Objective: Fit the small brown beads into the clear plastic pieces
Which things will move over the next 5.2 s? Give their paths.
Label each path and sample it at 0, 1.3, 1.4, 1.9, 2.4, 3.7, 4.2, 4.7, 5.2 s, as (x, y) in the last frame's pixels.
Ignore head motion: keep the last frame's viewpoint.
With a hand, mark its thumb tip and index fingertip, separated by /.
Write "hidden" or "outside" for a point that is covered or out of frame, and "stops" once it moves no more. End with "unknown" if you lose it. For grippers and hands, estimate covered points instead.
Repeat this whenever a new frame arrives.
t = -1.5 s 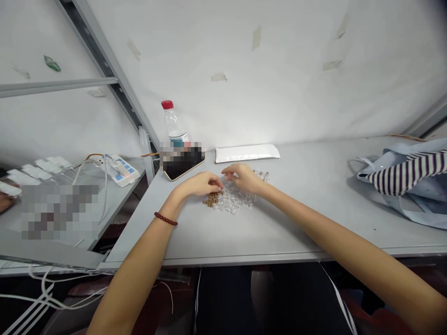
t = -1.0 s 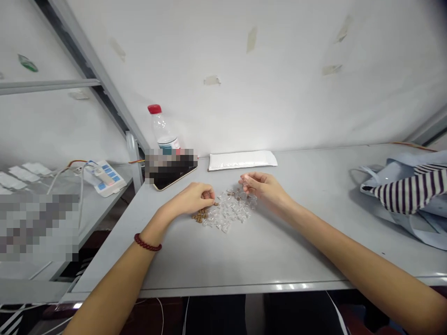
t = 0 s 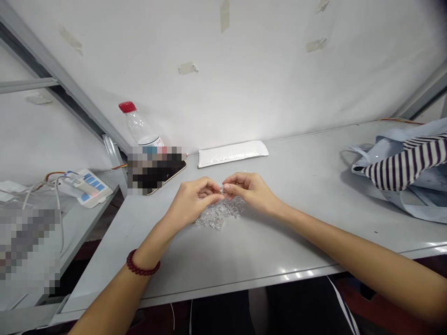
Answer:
left hand: (224, 196)/(220, 194) (155, 175)/(151, 168) (154, 175)/(150, 170) (146, 177)/(143, 161) (176, 168)/(148, 149) (197, 205)/(195, 207) (208, 202)/(202, 203) (211, 192)/(211, 195) (221, 190)/(217, 197)
right hand: (224, 187)/(222, 189) (226, 180)/(226, 184) (226, 180)/(226, 184) (225, 181)/(226, 184) (225, 183)/(225, 185) (224, 186)/(225, 186) (227, 185)/(228, 182) (227, 188)/(222, 185) (224, 193)/(219, 191)

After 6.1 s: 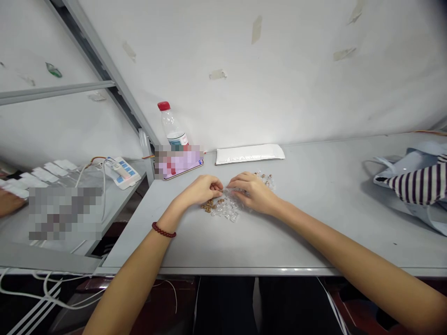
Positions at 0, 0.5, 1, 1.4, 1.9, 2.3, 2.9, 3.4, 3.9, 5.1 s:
left hand: (222, 193)/(224, 192) (222, 194)/(223, 195) (226, 191)/(226, 191) (229, 185)/(228, 184) (229, 186)/(227, 185) (229, 188)/(228, 187) (232, 193)/(233, 186) (233, 187)/(237, 184) (226, 184)/(225, 183) (221, 193)/(223, 196)

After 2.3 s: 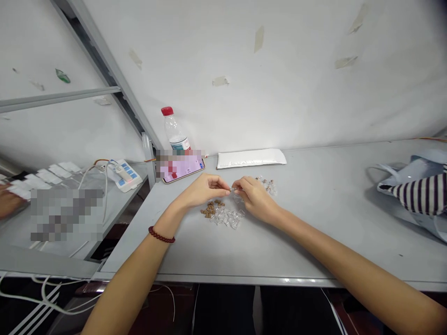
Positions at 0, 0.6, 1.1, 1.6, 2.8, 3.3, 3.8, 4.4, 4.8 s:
left hand: (231, 193)/(229, 192) (233, 199)/(234, 191) (235, 193)/(239, 189) (227, 189)/(227, 188) (222, 198)/(224, 201) (232, 196)/(231, 197) (236, 197)/(232, 196) (226, 195)/(223, 195) (229, 202)/(228, 203)
right hand: (240, 190)/(233, 192) (242, 195)/(233, 198) (238, 190)/(232, 195) (237, 196)/(234, 193) (240, 196)/(235, 199) (245, 197)/(234, 197) (247, 197)/(236, 200) (239, 194)/(232, 197) (247, 195)/(238, 194)

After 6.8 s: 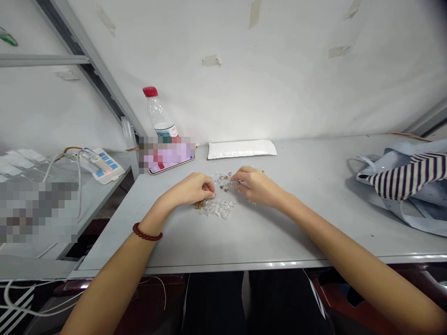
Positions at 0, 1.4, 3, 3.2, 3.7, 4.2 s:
left hand: (215, 196)/(214, 198) (231, 188)/(228, 188) (152, 159)/(151, 163) (189, 169)/(188, 170) (212, 191)/(213, 193) (211, 193)/(213, 197)
right hand: (237, 185)/(230, 183) (237, 185)/(230, 188) (234, 182)/(229, 185) (238, 181)/(233, 184) (236, 186)/(234, 188) (228, 201)/(224, 199)

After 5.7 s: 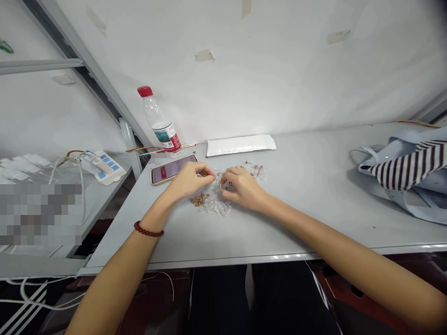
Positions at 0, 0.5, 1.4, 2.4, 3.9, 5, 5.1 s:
small clear plastic piece: hidden (218, 177) (222, 174) (222, 175) (208, 178) (219, 163) (221, 166)
left hand: (214, 178)/(215, 180) (218, 177)/(218, 178) (224, 178)/(221, 168) (223, 182)/(221, 179) (206, 181)/(207, 183) (219, 164)/(223, 164) (222, 170)/(225, 164)
right hand: (223, 191)/(222, 188) (222, 188)/(221, 186) (225, 178)/(221, 175) (227, 179)/(221, 179) (214, 169)/(208, 170) (222, 168)/(221, 169) (223, 167)/(222, 169)

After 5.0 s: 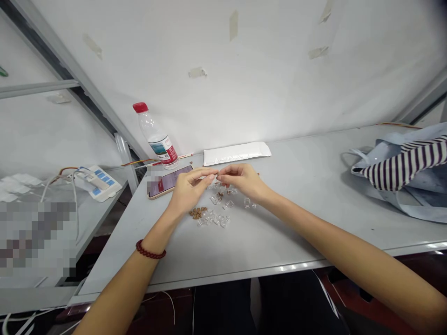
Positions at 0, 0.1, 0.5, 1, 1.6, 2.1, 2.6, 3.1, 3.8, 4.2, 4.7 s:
small clear plastic piece: (217, 175) (218, 178) (217, 177) (226, 177) (240, 183) (245, 175) hidden hidden hidden hidden hidden
small clear plastic piece: hidden hidden hidden hidden hidden hidden (210, 199) (221, 186) (222, 183) (221, 186) (242, 174)
left hand: (216, 176)/(220, 175) (220, 181)/(223, 175) (220, 183)/(220, 178) (212, 182)/(208, 174) (198, 203)/(199, 201) (207, 211)/(207, 212) (208, 199)/(208, 201) (220, 183)/(216, 183) (224, 190)/(225, 182) (225, 188)/(222, 186) (222, 186)/(222, 174)
right hand: (220, 179)/(219, 181) (221, 178)/(220, 180) (219, 179)/(217, 183) (229, 176)/(228, 181) (246, 192)/(244, 193) (254, 181)/(247, 185) (247, 191)/(246, 195) (224, 190)/(223, 191) (226, 185)/(226, 189) (224, 186)/(223, 189) (245, 175)/(245, 179)

